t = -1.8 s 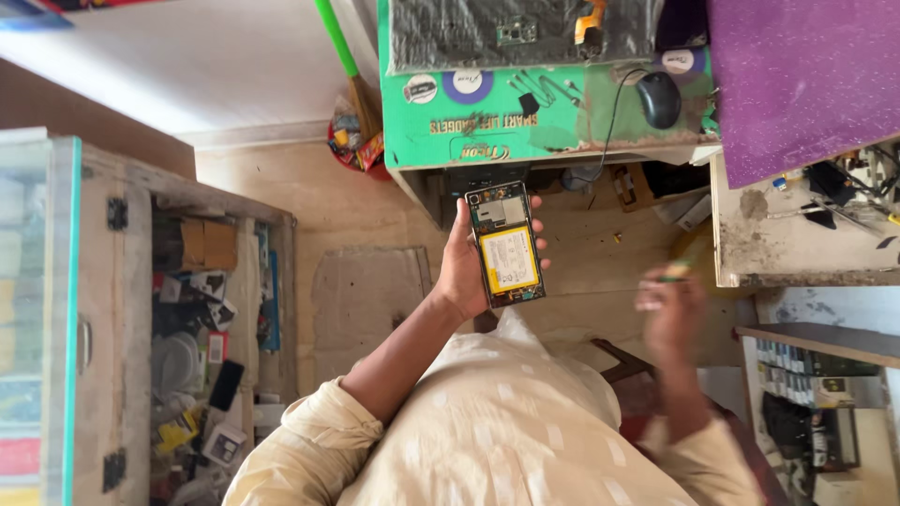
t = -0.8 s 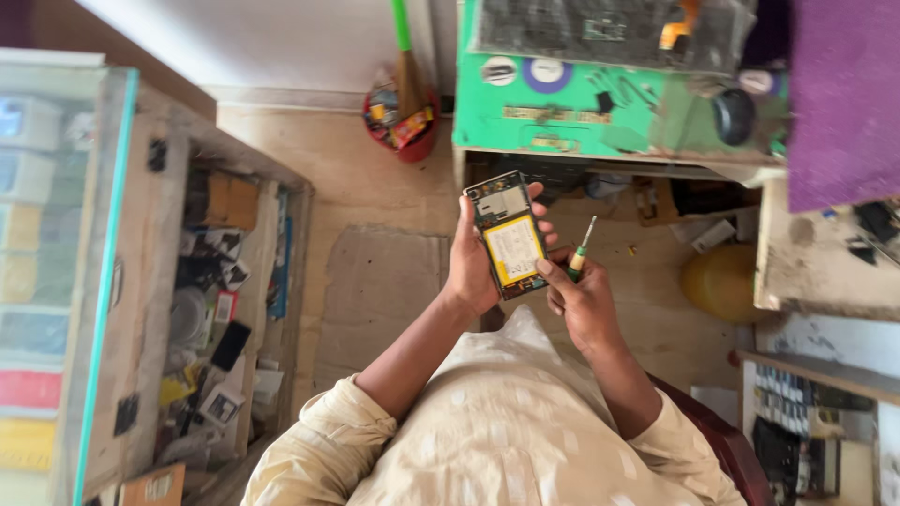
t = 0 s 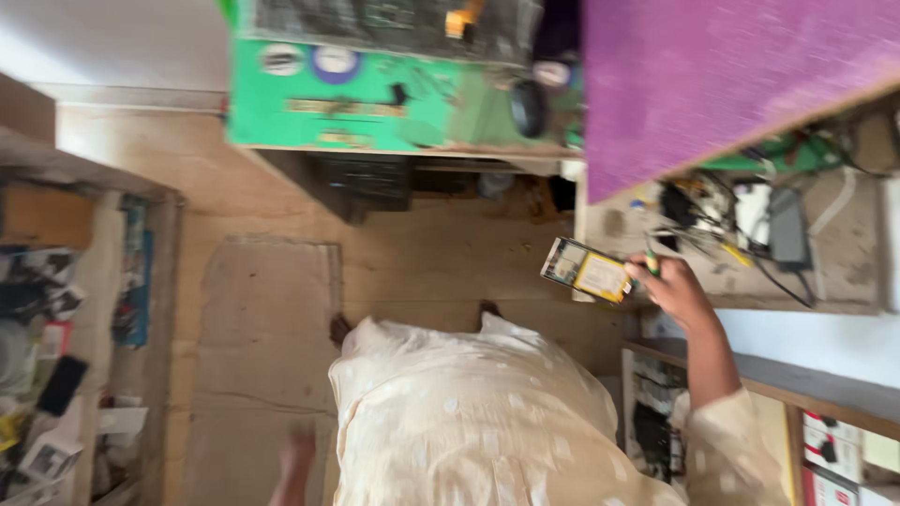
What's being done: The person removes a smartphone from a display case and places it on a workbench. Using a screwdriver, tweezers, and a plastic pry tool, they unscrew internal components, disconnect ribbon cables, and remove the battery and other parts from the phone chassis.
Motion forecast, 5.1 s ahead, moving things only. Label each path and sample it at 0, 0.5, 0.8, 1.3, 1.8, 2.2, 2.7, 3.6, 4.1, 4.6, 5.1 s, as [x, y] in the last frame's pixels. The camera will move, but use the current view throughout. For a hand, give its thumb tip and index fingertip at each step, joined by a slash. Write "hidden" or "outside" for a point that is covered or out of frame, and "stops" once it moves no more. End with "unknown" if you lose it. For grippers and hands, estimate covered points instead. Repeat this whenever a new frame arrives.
opened smartphone with yellow-edged battery: [589, 271] [613, 270] [619, 270] [625, 272] stops
green and yellow screwdriver: [651, 261] [659, 260] [659, 263] [671, 268] [673, 232] [691, 231] [694, 248] [630, 253] [633, 253] [627, 263] [633, 249]
left hand: [316, 405]/[312, 403] [396, 438]/[390, 432] [404, 420]/[397, 415] [399, 377]/[390, 372] [573, 324]/[555, 322] [596, 390]/[595, 378] [585, 317]/[586, 305] [587, 297]/[599, 238] [588, 297]/[600, 243] [590, 296]/[599, 245] [589, 294]/[601, 252]
right hand: [621, 263]/[618, 260] [636, 256]/[632, 251] [643, 257]/[636, 248] [659, 260]/[658, 244] [679, 238]/[667, 232] [706, 235]/[707, 236] [701, 252]/[725, 243] [627, 258]/[664, 249] [632, 258]/[671, 250] [624, 276]/[628, 258] [619, 258]/[634, 245]

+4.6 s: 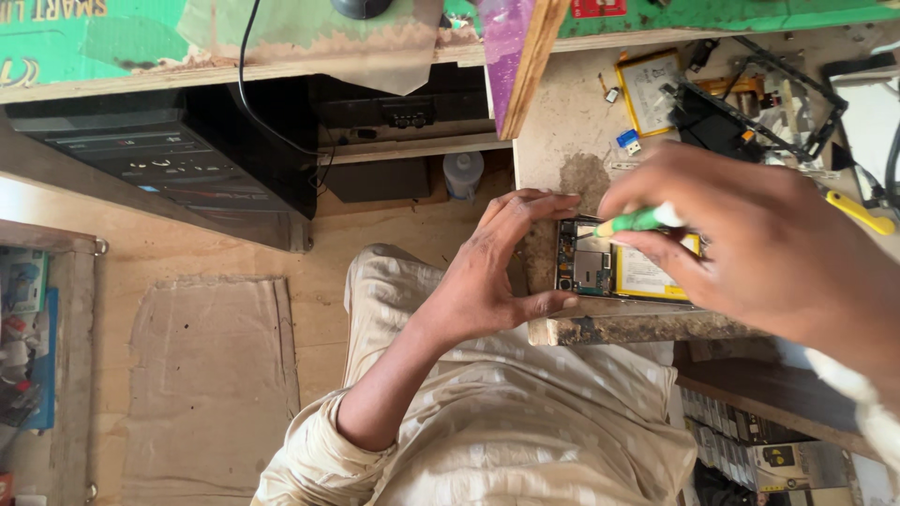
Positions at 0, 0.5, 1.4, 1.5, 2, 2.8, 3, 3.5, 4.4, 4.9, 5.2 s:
green and yellow screwdriver: [629, 224] [640, 193] [588, 217] [600, 219] [603, 205] [607, 218] [593, 225] [618, 214] [675, 250] [653, 279] [637, 279]
left hand: [573, 305]/[572, 202] [572, 300]/[580, 216] [575, 296]/[570, 204] [576, 296]/[569, 204] [575, 299]/[564, 208] [575, 302]/[562, 209] [574, 302]/[562, 209] [577, 306]/[571, 204] [589, 178]/[596, 161] [555, 316]/[593, 275] [548, 311]/[585, 288]
right hand: [629, 253]/[629, 211] [612, 217]/[639, 182] [594, 232]/[641, 220] [600, 242]/[618, 216] [592, 229]/[619, 194] [597, 242]/[586, 209] [598, 238]/[607, 220] [610, 249]/[603, 207] [682, 272]/[678, 246] [667, 308]/[663, 265] [658, 307]/[647, 265]

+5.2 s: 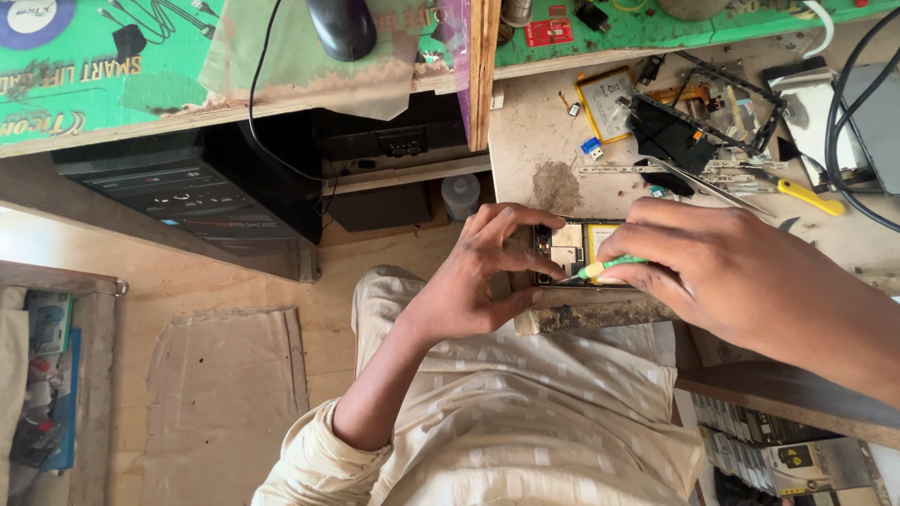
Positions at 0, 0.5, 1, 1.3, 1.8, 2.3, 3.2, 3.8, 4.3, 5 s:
opened smartphone with yellow-edged battery: [600, 250] [598, 250] [590, 250] [586, 251] [580, 254] [572, 255] [545, 275] [540, 254] [539, 256] [578, 250]
green and yellow screwdriver: [605, 267] [602, 265] [596, 263] [590, 267] [586, 266] [582, 268] [560, 278] hidden hidden [590, 260]
left hand: [532, 305]/[561, 279] [533, 306]/[558, 280] [534, 306]/[557, 280] [535, 304]/[557, 281] [534, 304]/[558, 281] [535, 305]/[558, 272] [550, 302]/[550, 204] [550, 302]/[548, 203] [548, 304]/[553, 206] [544, 295]/[553, 236]
right hand: [625, 291]/[613, 254] [638, 285]/[612, 252] [612, 285]/[602, 249] [602, 292]/[588, 251] [604, 290]/[585, 251] [598, 292]/[579, 255] [585, 286]/[581, 273] [588, 282]/[589, 280] [586, 277]/[579, 271] [607, 289]/[585, 255]

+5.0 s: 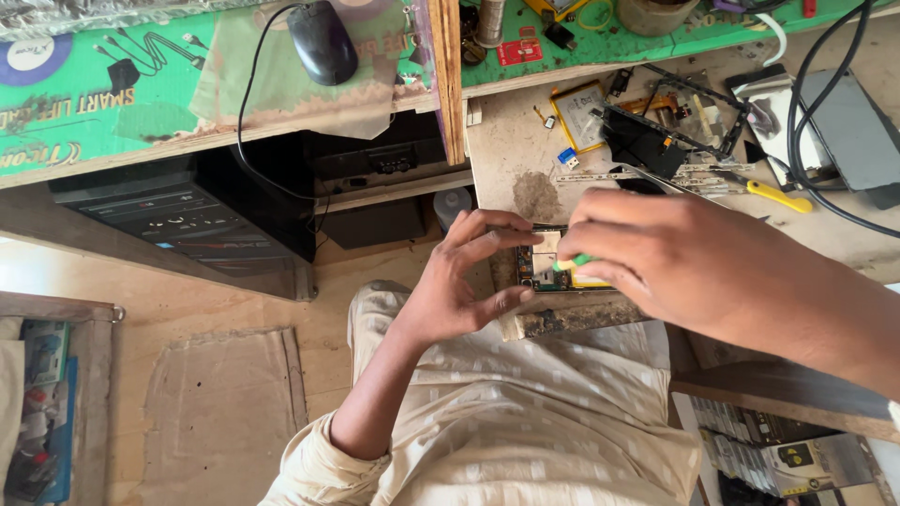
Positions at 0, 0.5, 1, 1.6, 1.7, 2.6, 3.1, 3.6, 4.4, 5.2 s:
opened smartphone with yellow-edged battery: [560, 253] [591, 258] [591, 258] [590, 258] [591, 258] [592, 260] [559, 263] [544, 264] [550, 267] [565, 261]
green and yellow screwdriver: [570, 261] [623, 208] [678, 227] [609, 281] [612, 280] [611, 281] hidden hidden [579, 282] [581, 281]
left hand: [529, 299]/[535, 241] [522, 224]/[521, 213] [542, 185]/[543, 172] [537, 306]/[552, 232] stops
right hand: [587, 288]/[565, 257] [616, 223]/[619, 199] [685, 231]/[690, 209] [635, 298]/[625, 272] [637, 298]/[627, 274] [633, 302]/[620, 270] [604, 303]/[594, 285] [600, 296]/[571, 276] [598, 302]/[610, 271] [583, 302]/[624, 271]

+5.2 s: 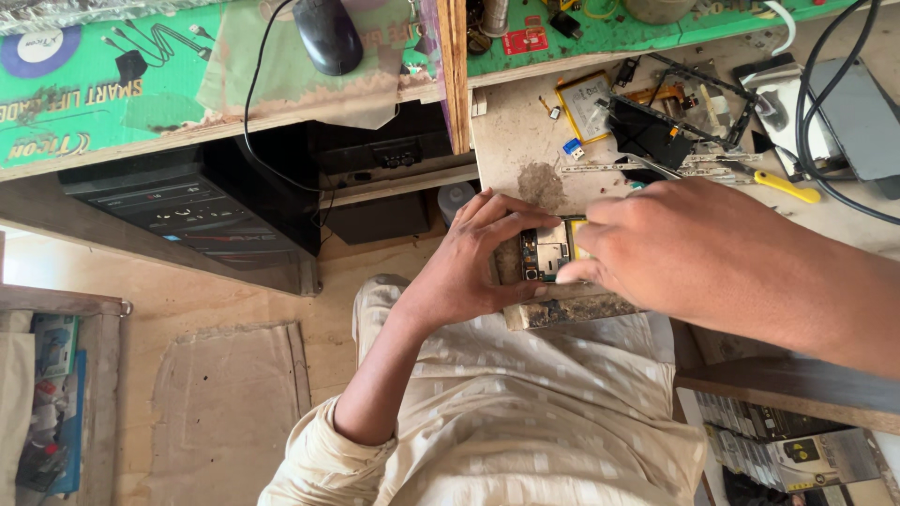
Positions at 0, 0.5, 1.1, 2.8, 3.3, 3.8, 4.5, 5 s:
opened smartphone with yellow-edged battery: [568, 249] [568, 247] [595, 251] [595, 251] [595, 251] [595, 251] [539, 259] [538, 265]
green and yellow screwdriver: [583, 267] [585, 265] [616, 211] [611, 220] [612, 225] [613, 214] [605, 197] [605, 197]
left hand: [539, 296]/[555, 222] [536, 297]/[552, 224] [540, 237]/[538, 225] unknown
right hand: [585, 288]/[627, 258] [642, 268]/[608, 252] [636, 238]/[614, 210] [637, 219]/[643, 199] [633, 226]/[639, 207] [637, 216]/[628, 198] [557, 268]/[551, 252] [569, 265]/[544, 254]

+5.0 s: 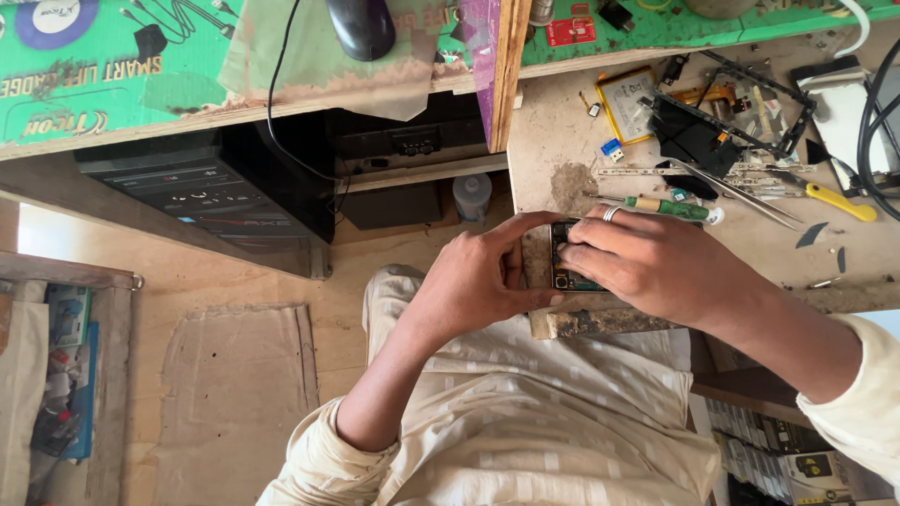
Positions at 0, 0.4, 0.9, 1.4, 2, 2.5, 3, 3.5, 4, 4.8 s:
opened smartphone with yellow-edged battery: [565, 267] [564, 269] [610, 263] [629, 257] [628, 256] [614, 255] [607, 257] [602, 256] stops
metal tweezers: [734, 193] [734, 193] [734, 193] [725, 187] [831, 191] [647, 234] [610, 256] [597, 263] [599, 255] [597, 253]
right hand: [598, 268]/[572, 255] [567, 268]/[567, 253] [606, 243]/[598, 228] [747, 207]/[759, 190] [787, 210]/[789, 206] [727, 284]/[644, 219] [619, 263]/[615, 247] [615, 271]/[612, 256] [606, 263]/[601, 247] [605, 258]/[600, 244]

